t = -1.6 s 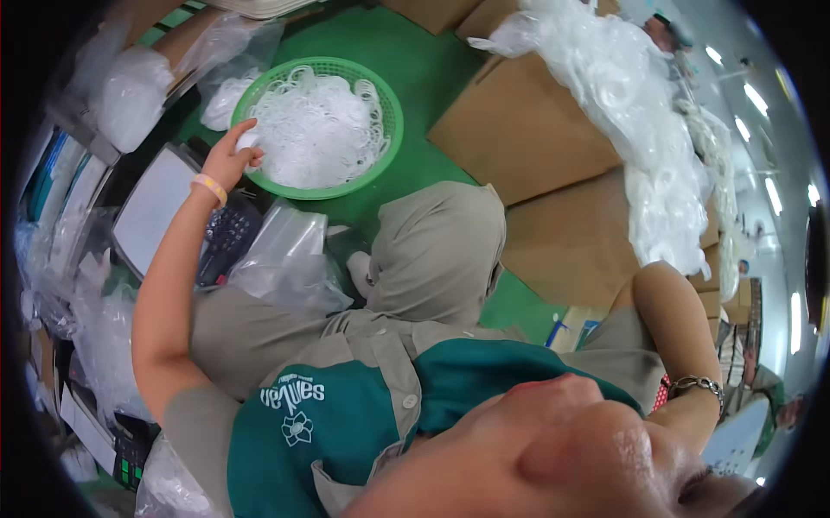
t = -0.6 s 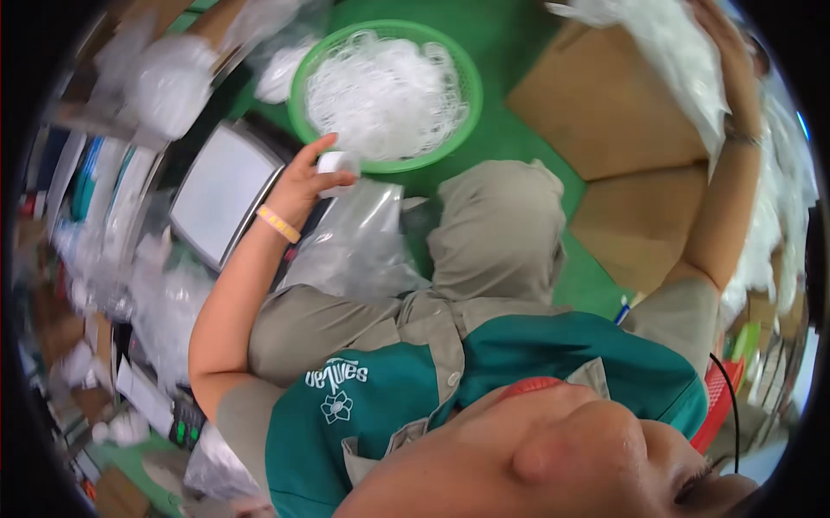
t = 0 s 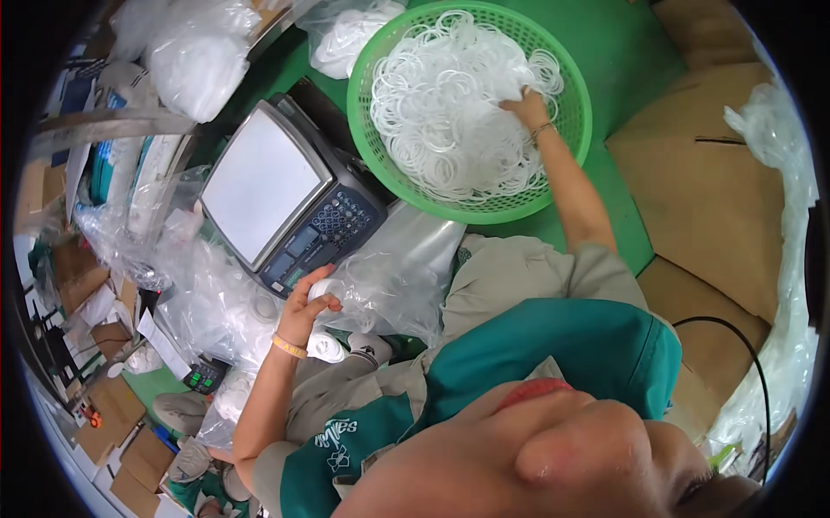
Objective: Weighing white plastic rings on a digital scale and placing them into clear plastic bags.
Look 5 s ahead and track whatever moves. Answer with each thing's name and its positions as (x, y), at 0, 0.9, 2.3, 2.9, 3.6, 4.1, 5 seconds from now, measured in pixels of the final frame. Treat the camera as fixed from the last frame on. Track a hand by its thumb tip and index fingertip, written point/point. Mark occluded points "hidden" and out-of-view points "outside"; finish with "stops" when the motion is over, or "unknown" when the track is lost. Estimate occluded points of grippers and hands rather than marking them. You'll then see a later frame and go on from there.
stack of flat white plastic rings: (324, 294) (323, 277) (332, 290) (430, 197) (456, 179) (448, 175) (427, 187)
left hand: (330, 298)/(329, 269) (326, 281)/(322, 253) (334, 296)/(333, 262) (435, 196)/(445, 186) (468, 177)/(469, 172) (439, 172)/(448, 176) unknown
right hand: (500, 105)/(518, 84) (541, 90)/(551, 81) (521, 147)/(525, 145) (514, 129)/(512, 129) (482, 177)/(484, 174) (498, 137)/(496, 136) (492, 165)/(473, 146)

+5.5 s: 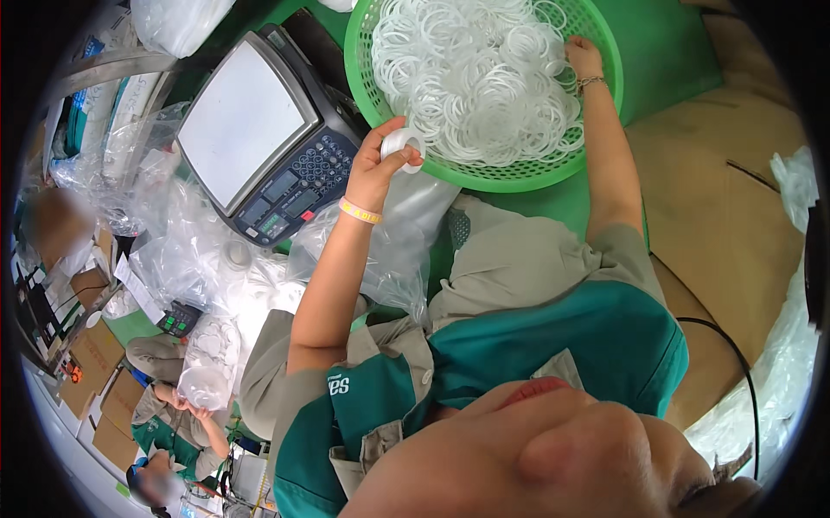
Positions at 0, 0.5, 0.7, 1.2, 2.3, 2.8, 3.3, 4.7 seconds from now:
stack of flat white plastic rings: (403, 149) (391, 145) (412, 125) (450, 129) (448, 133) (423, 130) (425, 138) (454, 128)
left hand: (409, 150)/(404, 121) (396, 149)/(393, 122) (422, 143)/(434, 129) (459, 137)/(462, 121) (461, 155)/(454, 144) (431, 138)/(423, 103) (419, 141)/(425, 105) (471, 144)/(463, 143)
right hand: (562, 43)/(570, 36) (546, 51)/(548, 52) (560, 60)/(559, 59) (471, 129)/(473, 121) (494, 117)/(488, 112) (553, 43)/(549, 23) (551, 67)/(563, 74) (483, 136)/(480, 135)

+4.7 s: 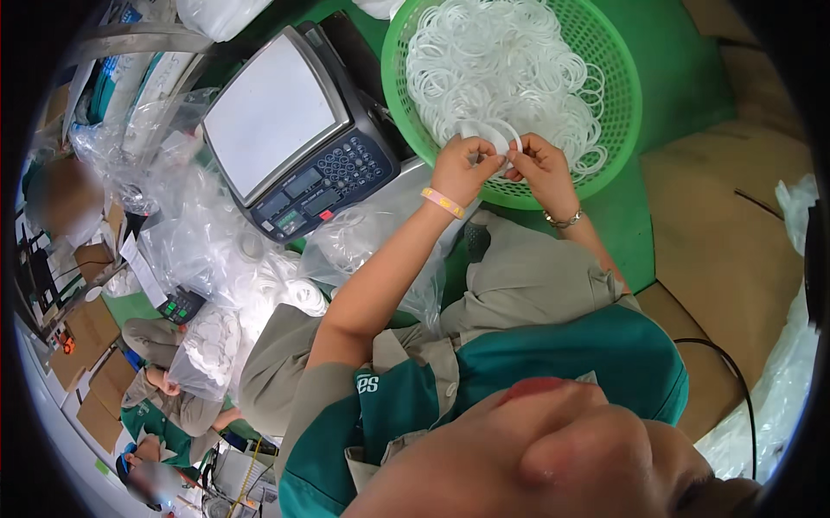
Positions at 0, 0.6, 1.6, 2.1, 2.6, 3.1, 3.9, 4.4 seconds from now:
stack of flat white plastic rings: (484, 142) (443, 144) (432, 160) (435, 154) (439, 153) (436, 159) (425, 167) (428, 162)
left hand: (499, 159)/(491, 157) (438, 153)/(435, 135) (436, 159)/(431, 129) (437, 152)/(440, 130) (436, 149)/(442, 128) (435, 159)/(438, 134) (428, 164)/(433, 142) (429, 160)/(435, 137)
right hand: (511, 152)/(508, 151) (578, 86)/(584, 81) (529, 56)/(539, 53) (537, 107)/(525, 88) (591, 83)/(585, 69) (509, 74)/(505, 60) (497, 27)/(514, 43) (549, 80)/(535, 61)

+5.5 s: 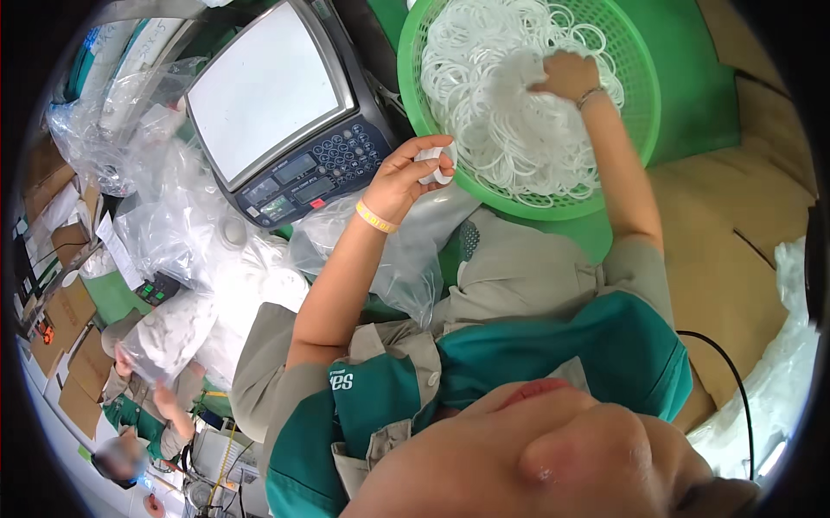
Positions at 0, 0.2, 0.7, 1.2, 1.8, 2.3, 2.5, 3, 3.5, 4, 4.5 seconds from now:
stack of flat white plastic rings: (436, 164) (447, 163) (497, 120) (507, 127) (493, 120) (493, 140) (487, 140) (481, 146) (468, 158) (464, 170) (469, 172)
left hand: (434, 160)/(447, 141) (444, 156)/(457, 139) (518, 151)/(525, 127) (516, 150)/(500, 138) (477, 124)/(484, 126) (485, 143)/(490, 119) (480, 146)/(483, 117) (496, 155)/(489, 120) (468, 168)/(471, 124) (467, 179)/(462, 134) (469, 183)/(468, 136)
right hand: (538, 80)/(552, 70) (569, 87)/(578, 83) (546, 127)/(543, 129) (528, 139)/(524, 137) (574, 116)/(579, 107) (534, 127)/(526, 135) (518, 142)/(517, 150) (501, 147)/(496, 143) (552, 69)/(566, 47) (545, 68)/(539, 53) (628, 107)/(609, 70)

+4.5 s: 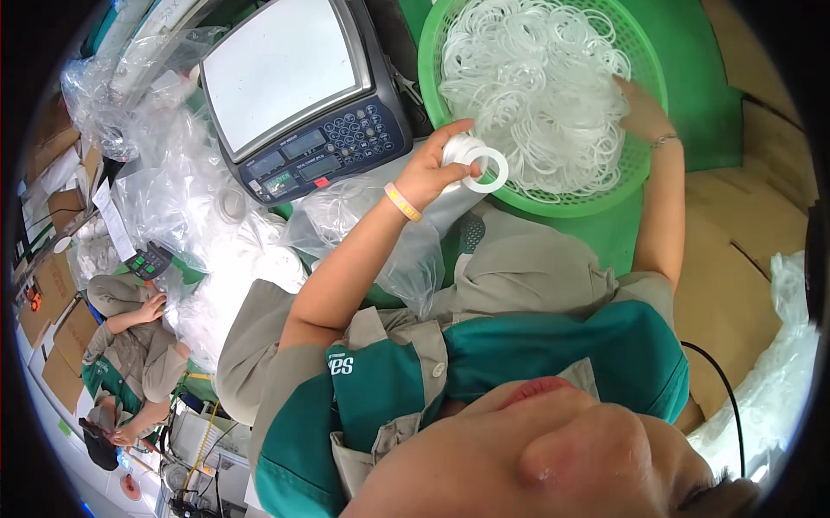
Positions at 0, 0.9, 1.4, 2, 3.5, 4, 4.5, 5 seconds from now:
stack of flat white plastic rings: (472, 161) (488, 181) (491, 193) (490, 194) (496, 213) (489, 209) (494, 213) (495, 205)
left hand: (472, 171)/(472, 126) (490, 193)/(497, 146) (500, 208)/(510, 164) (499, 213)/(514, 170) (501, 233)/(525, 202) (495, 229)/(520, 198) (495, 233)/(522, 197) (496, 237)/(517, 233)
right hand: (629, 111)/(612, 74) (591, 92)/(574, 83) (490, 112)/(461, 65) (629, 99)/(612, 74) (513, 149)/(500, 98) (601, 81)/(606, 56) (602, 98)/(610, 87) (532, 145)/(506, 108)

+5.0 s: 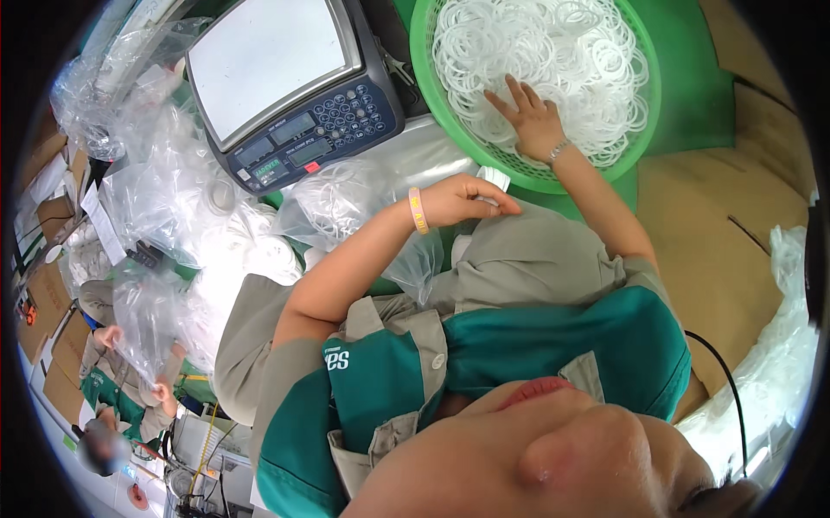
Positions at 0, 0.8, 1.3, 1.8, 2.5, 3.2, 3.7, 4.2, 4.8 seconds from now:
stack of flat white plastic rings: (493, 181) (476, 178) (349, 248) hidden outside hidden hidden hidden hidden
clear plastic bag with a few rings: (350, 211) (350, 211) (350, 211) (350, 211) (350, 211) (350, 211) (337, 242) (273, 265) (295, 251)
left hand: (495, 213)/(516, 210) (469, 195)/(482, 113) (325, 270)/(316, 186) (238, 244)/(243, 212) (240, 216)/(249, 188) (319, 295)/(340, 273) (306, 282)/(312, 267) (318, 347)/(317, 307) (248, 199)/(242, 186)
right hand: (527, 124)/(499, 87) (487, 183)/(463, 165) (350, 249)/(343, 228) outside outside (411, 130)/(387, 107) (361, 245)/(350, 209) (293, 246)/(286, 214) (357, 277)/(311, 224)

